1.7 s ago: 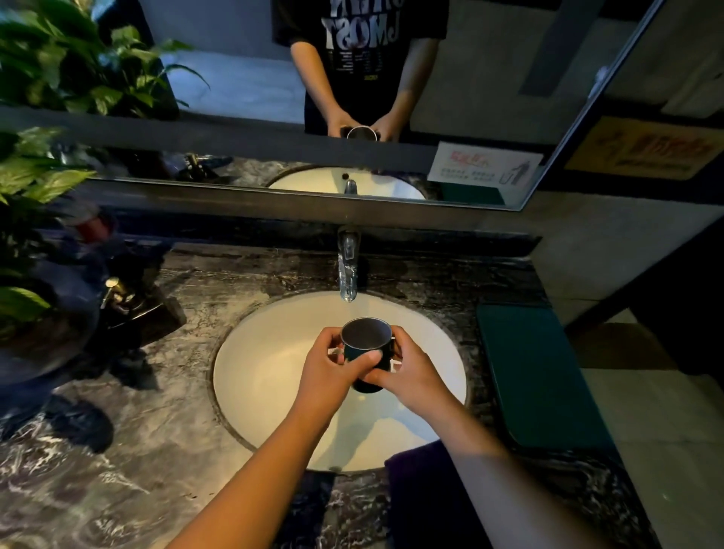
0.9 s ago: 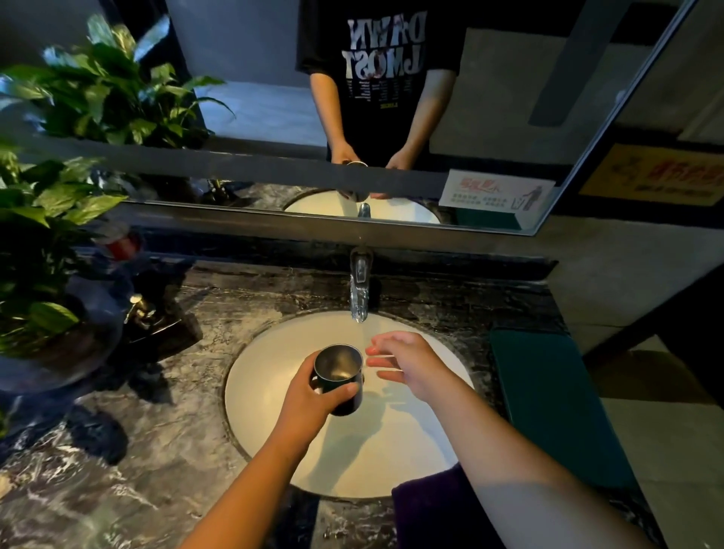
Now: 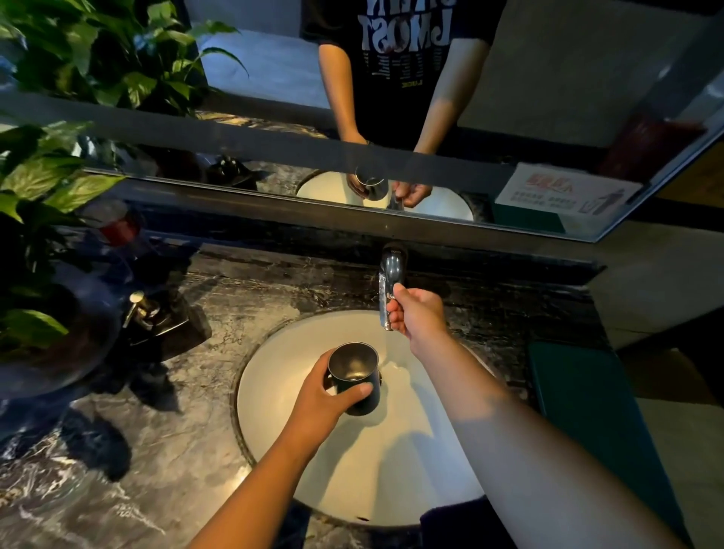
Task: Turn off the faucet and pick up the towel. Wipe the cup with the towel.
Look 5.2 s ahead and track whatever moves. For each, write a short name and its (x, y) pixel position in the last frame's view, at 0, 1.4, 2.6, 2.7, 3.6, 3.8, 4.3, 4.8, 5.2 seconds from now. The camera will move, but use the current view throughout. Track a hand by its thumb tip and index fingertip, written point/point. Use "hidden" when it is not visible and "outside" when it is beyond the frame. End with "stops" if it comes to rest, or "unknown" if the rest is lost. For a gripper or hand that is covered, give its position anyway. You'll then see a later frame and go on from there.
dark green metal cup: (355, 377) (413, 542) outside outside outside outside (376, 481) (402, 454) (434, 451)
purple towel: (464, 527) (464, 527) (464, 527) (464, 527) (509, 516) (508, 497) (481, 469) (472, 449) (461, 429)
left hand: (369, 385)/(354, 352) outside/(403, 494) outside outside outside/(393, 523) outside/(404, 493) (362, 441)/(388, 429) (399, 415)/(404, 401) (429, 411)/(445, 404)
right hand: (398, 288)/(389, 299) outside outside outside outside outside/(598, 516) (604, 523)/(540, 464) (584, 468)/(500, 421) (545, 474)/(475, 429)

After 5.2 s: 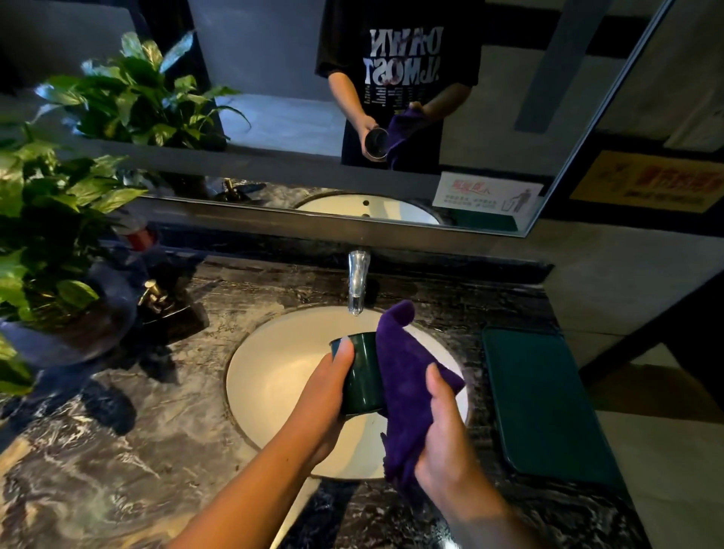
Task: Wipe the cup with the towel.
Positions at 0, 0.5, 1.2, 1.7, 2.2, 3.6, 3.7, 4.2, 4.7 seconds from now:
dark green metal cup: (362, 374) (368, 371) (368, 366) (367, 374) (376, 379) (360, 365) (361, 367) (372, 375) (368, 369)
purple towel: (411, 391) (405, 384) (405, 392) (405, 399) (412, 408) (398, 399) (399, 396) (411, 397) (405, 404)
left hand: (353, 336)/(376, 344) (358, 337)/(381, 338) (352, 330)/(377, 334) (348, 338)/(378, 345) (348, 338)/(389, 348) (339, 335)/(367, 344) (341, 335)/(370, 347) (349, 344)/(360, 351) (381, 348)/(356, 337)
right hand: (427, 368)/(392, 356) (420, 345)/(383, 346) (425, 355)/(376, 352) (417, 367)/(374, 358) (429, 361)/(382, 359) (409, 361)/(367, 358) (413, 355)/(369, 348) (427, 350)/(381, 350) (412, 367)/(374, 360)

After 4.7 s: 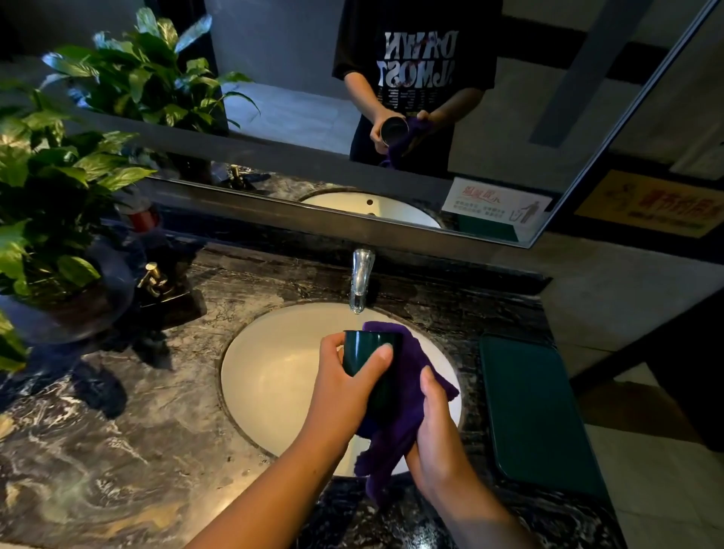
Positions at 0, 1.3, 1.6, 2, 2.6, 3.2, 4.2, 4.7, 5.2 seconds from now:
dark green metal cup: (374, 368) (385, 367) (375, 377) (392, 376) (389, 376) (407, 395) (386, 348) (391, 348) (403, 361)
purple towel: (405, 405) (426, 398) (412, 405) (421, 417) (420, 416) (437, 416) (408, 426) (419, 431) (419, 447)
left hand: (390, 348)/(363, 335) (367, 342)/(374, 337) (396, 352)/(381, 346) (397, 350)/(395, 356) (380, 348)/(389, 363) (425, 371)/(417, 365) (410, 366)/(386, 324) (415, 373)/(388, 321) (417, 399)/(403, 329)
right hand: (419, 368)/(379, 359) (433, 357)/(393, 358) (409, 377)/(384, 372) (437, 372)/(394, 362) (430, 376)/(389, 370) (452, 372)/(412, 354) (457, 376)/(408, 362) (475, 382)/(422, 364) (467, 379)/(411, 374)

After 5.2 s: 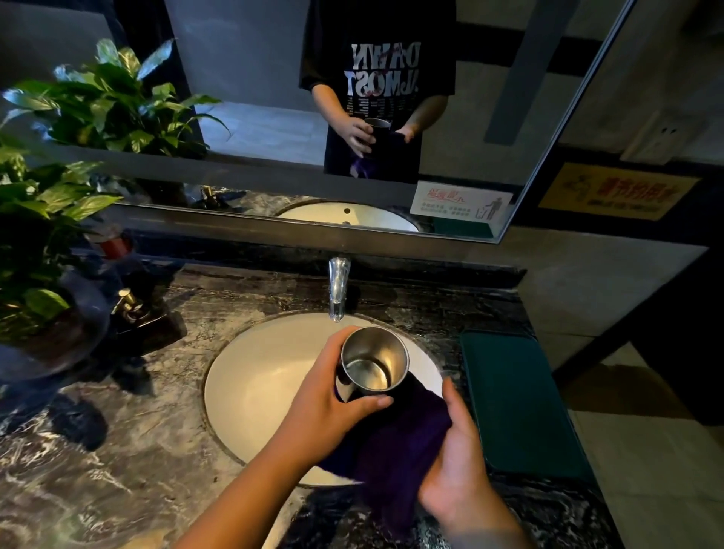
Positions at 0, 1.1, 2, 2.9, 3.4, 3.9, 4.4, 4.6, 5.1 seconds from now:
dark green metal cup: (373, 363) (357, 216) (348, 213) (337, 362) (360, 415) (361, 405) (361, 425) (372, 416) (362, 417)
purple towel: (396, 447) (428, 230) (415, 227) (407, 349) (397, 442) (391, 440) (391, 471) (388, 469) (409, 459)
left hand: (389, 399)/(370, 332) (350, 253)/(378, 171) (336, 238)/(378, 180) (362, 371)/(364, 317) (391, 433)/(386, 392) (355, 353)/(365, 338) (347, 356)/(363, 385) (354, 341)/(368, 374) (319, 347)/(356, 356)
right hand: (438, 375)/(385, 376) (455, 150)/(409, 177) (438, 160)/(394, 176) (401, 312)/(375, 324) (368, 365)/(348, 404) (396, 359)/(360, 383) (386, 398)/(354, 411) (404, 381)/(356, 397) (396, 375)/(362, 396)

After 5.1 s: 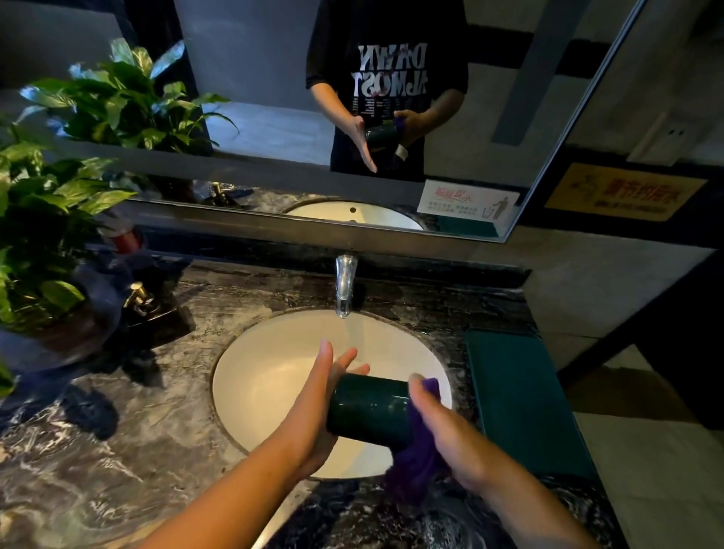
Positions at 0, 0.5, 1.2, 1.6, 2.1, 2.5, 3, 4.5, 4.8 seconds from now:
dark green metal cup: (370, 410) (371, 417) (371, 419) (369, 424) (377, 427) (379, 403) (382, 420) (333, 448) (348, 433)
purple towel: (416, 451) (399, 452) (416, 455) (405, 444) (382, 493) (418, 413) (411, 435) (477, 483) (510, 449)
left hand: (328, 340)/(364, 351) (341, 345)/(369, 382) (333, 349)/(374, 364) (362, 359)/(372, 382) (363, 376)/(374, 377) (341, 336)/(382, 368) (367, 344)/(385, 381) (310, 410)/(330, 425) (342, 399)/(351, 404)
right hand: (405, 368)/(370, 390) (380, 396)/(359, 391) (388, 397)/(368, 394) (372, 440)/(350, 427) (391, 392)/(350, 406) (377, 418)/(363, 421) (378, 440)/(360, 433) (505, 452)/(471, 431) (594, 441)/(503, 408)

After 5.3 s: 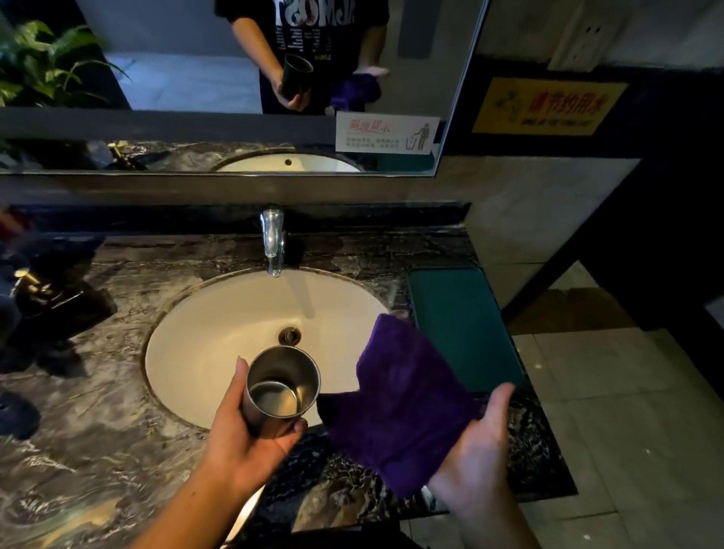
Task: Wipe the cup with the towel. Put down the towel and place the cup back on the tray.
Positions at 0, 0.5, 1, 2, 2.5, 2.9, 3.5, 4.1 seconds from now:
dark green metal cup: (281, 391) (285, 391) (271, 403) (274, 415) (312, 385) (388, 358) (474, 306) (476, 297)
purple towel: (402, 405) (405, 417) (391, 406) (376, 456) stops
left hand: (252, 358)/(290, 365) (252, 369)/(294, 369) (242, 377)/(286, 378) (243, 385)/(292, 395) (279, 357)/(333, 368) (360, 336)/(388, 337) (466, 322)/(462, 292) (469, 314)/(458, 287)
right hand: (491, 371)/(398, 359) (483, 374)/(404, 366) (342, 474)/(371, 392) (330, 482)/(353, 414) (315, 419)/(326, 360) (380, 375)/(394, 331) (477, 328)/(478, 300) (483, 318)/(481, 290)

